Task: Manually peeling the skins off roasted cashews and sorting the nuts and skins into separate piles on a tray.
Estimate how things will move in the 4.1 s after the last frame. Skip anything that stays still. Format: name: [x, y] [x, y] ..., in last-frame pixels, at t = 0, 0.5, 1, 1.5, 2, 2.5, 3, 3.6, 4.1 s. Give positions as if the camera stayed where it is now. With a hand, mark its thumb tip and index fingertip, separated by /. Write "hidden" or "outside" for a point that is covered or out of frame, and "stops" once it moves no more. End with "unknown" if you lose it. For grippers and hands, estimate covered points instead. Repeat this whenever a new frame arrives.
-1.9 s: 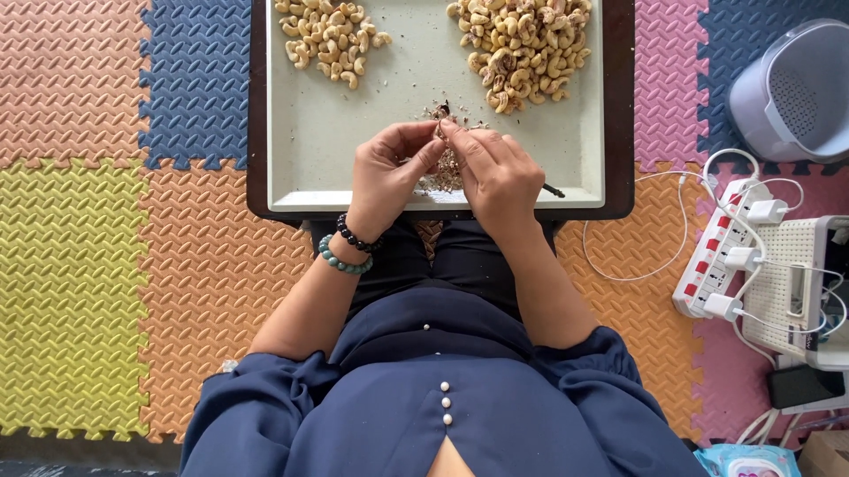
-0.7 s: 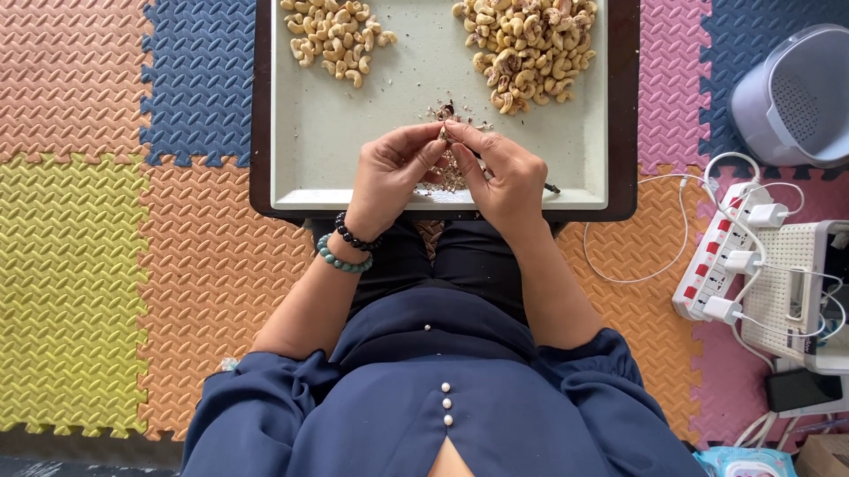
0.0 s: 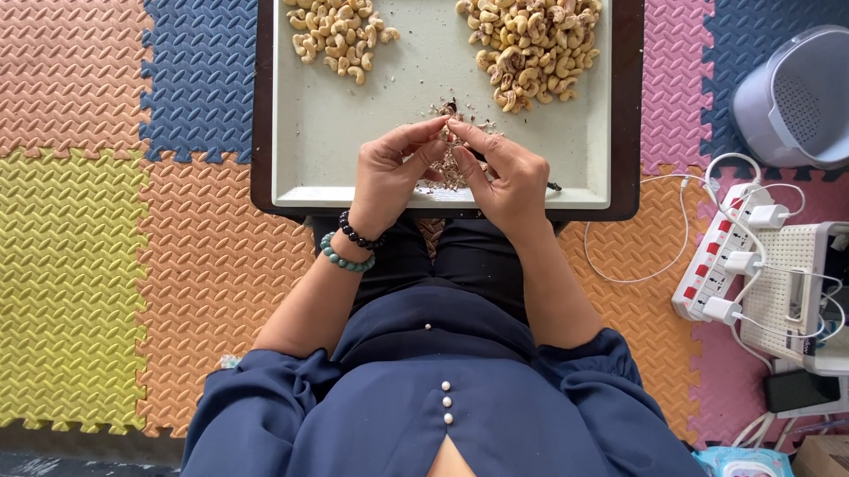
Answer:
left hand: [442, 145]/[440, 120] [445, 148]/[442, 128] [443, 144]/[442, 114] [430, 132]/[437, 112] [442, 144]/[437, 112] [440, 147]/[441, 114] [442, 148]/[446, 122] [442, 145]/[449, 121] [437, 143]/[447, 125]

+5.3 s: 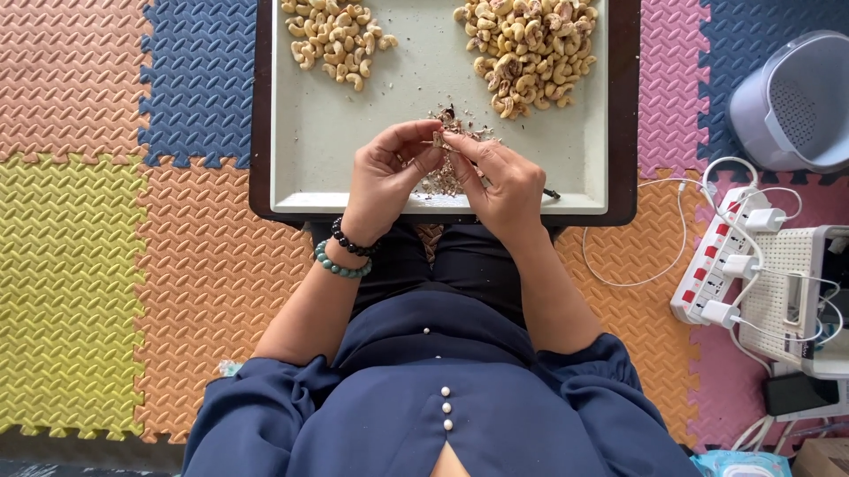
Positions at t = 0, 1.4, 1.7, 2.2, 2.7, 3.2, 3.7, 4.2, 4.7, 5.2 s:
left hand: [437, 150]/[434, 123] [436, 148]/[440, 136] [443, 154]/[445, 137] [436, 149]/[441, 138] [431, 137]/[434, 112] [444, 137]/[440, 114] [447, 142]/[445, 120] [446, 146]/[443, 124] [435, 140]/[436, 124] [440, 138]/[440, 116]
right hand: [451, 154]/[444, 140] [452, 149]/[444, 140] [462, 147]/[453, 133] [452, 149]/[444, 136] [457, 145]/[448, 129] [460, 139]/[452, 122] [464, 141]/[458, 125] [460, 141]/[453, 131] stops

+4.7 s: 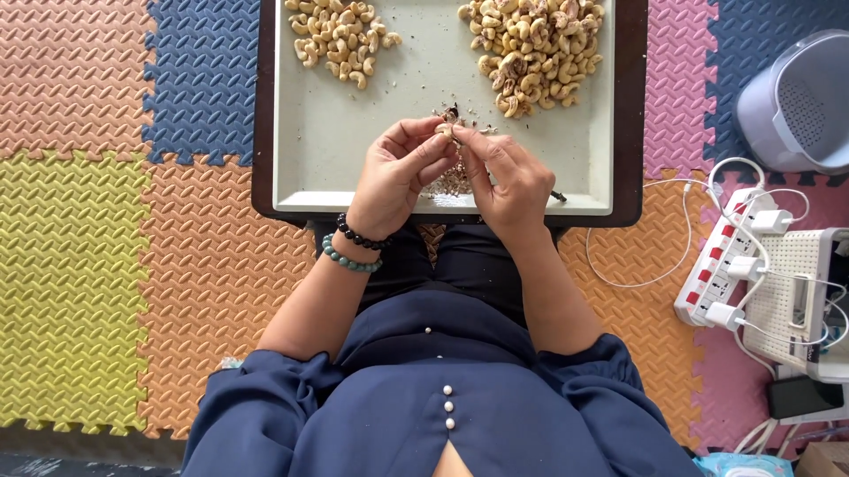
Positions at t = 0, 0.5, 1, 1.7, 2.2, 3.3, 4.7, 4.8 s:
thin black-handled peeling knife: [557, 196] [558, 192] [557, 190] [557, 190] [558, 189] [561, 190] [552, 167] [549, 167]
roasted cashew: [444, 130] [446, 130] [447, 130] [448, 132] [451, 134] [454, 135] [443, 109] [444, 108]
left hand: [438, 139]/[439, 124] [443, 138]/[443, 116] [444, 140]/[444, 117] [444, 143]/[445, 125] [444, 146]/[445, 127] [452, 150]/[450, 129] [437, 120]/[440, 100] [434, 116]/[438, 95]
right hand: [464, 145]/[453, 132] [463, 144]/[454, 131] [460, 142]/[453, 133] [461, 142]/[453, 133] [461, 142]/[453, 134] [464, 139]/[453, 129] [468, 108]/[459, 91] [465, 116]/[459, 94]

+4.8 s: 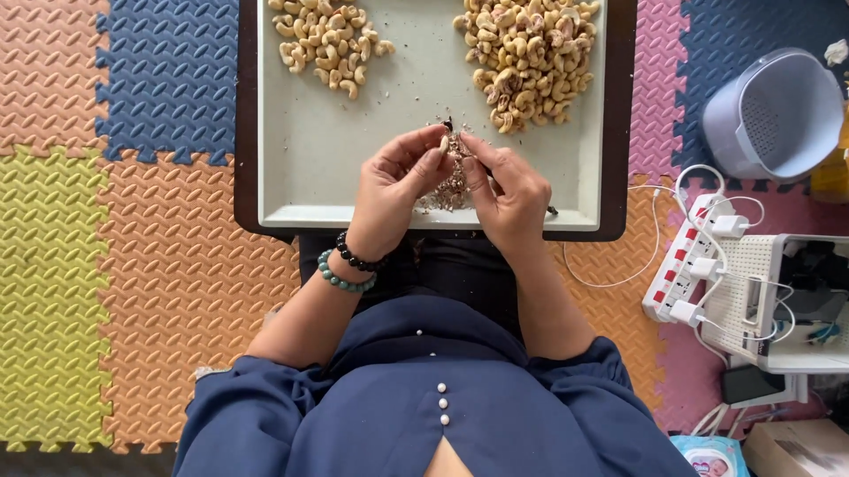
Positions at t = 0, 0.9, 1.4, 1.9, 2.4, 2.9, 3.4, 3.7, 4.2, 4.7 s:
right hand: [467, 156]/[461, 135] [464, 152]/[454, 140] [458, 160]/[448, 146] [469, 153]/[458, 139] [459, 158]/[449, 144] [460, 153]/[451, 145] [459, 152]/[448, 144] stops

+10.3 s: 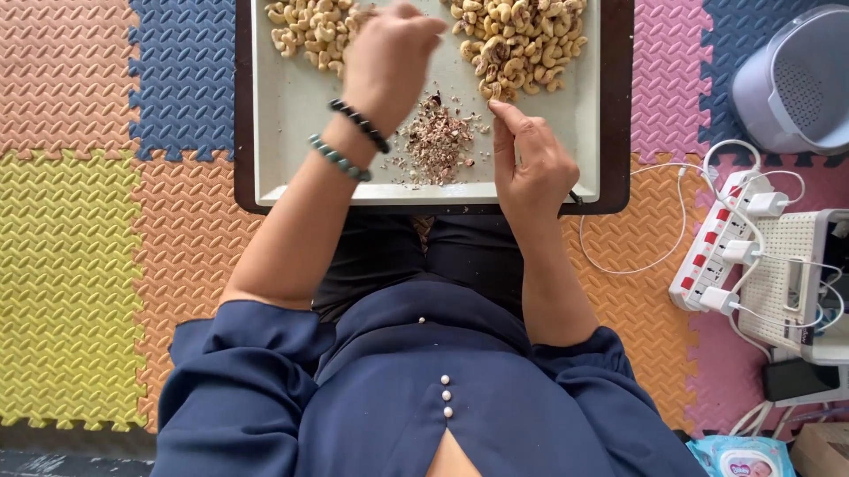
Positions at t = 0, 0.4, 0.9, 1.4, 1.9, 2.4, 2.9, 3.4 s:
thin black-handled peeling knife: [574, 197] [575, 198] [548, 185] [548, 177] stops
roasted cashew: hidden [462, 33] [446, 114] [439, 115] [440, 118] stops
left hand: [433, 32]/[444, 26] [458, 55]/[458, 40] [436, 119]/[441, 97] [438, 128]/[432, 98] [434, 130]/[434, 108] [432, 126]/[433, 102] [437, 131]/[436, 109] [433, 134]/[438, 111]
right hand: [499, 119]/[496, 102] [498, 122]/[495, 104] [460, 120]/[449, 102] [453, 125]/[444, 103] [453, 129]/[440, 114] [452, 128]/[441, 110] [455, 124]/[441, 115] [455, 125]/[447, 107]

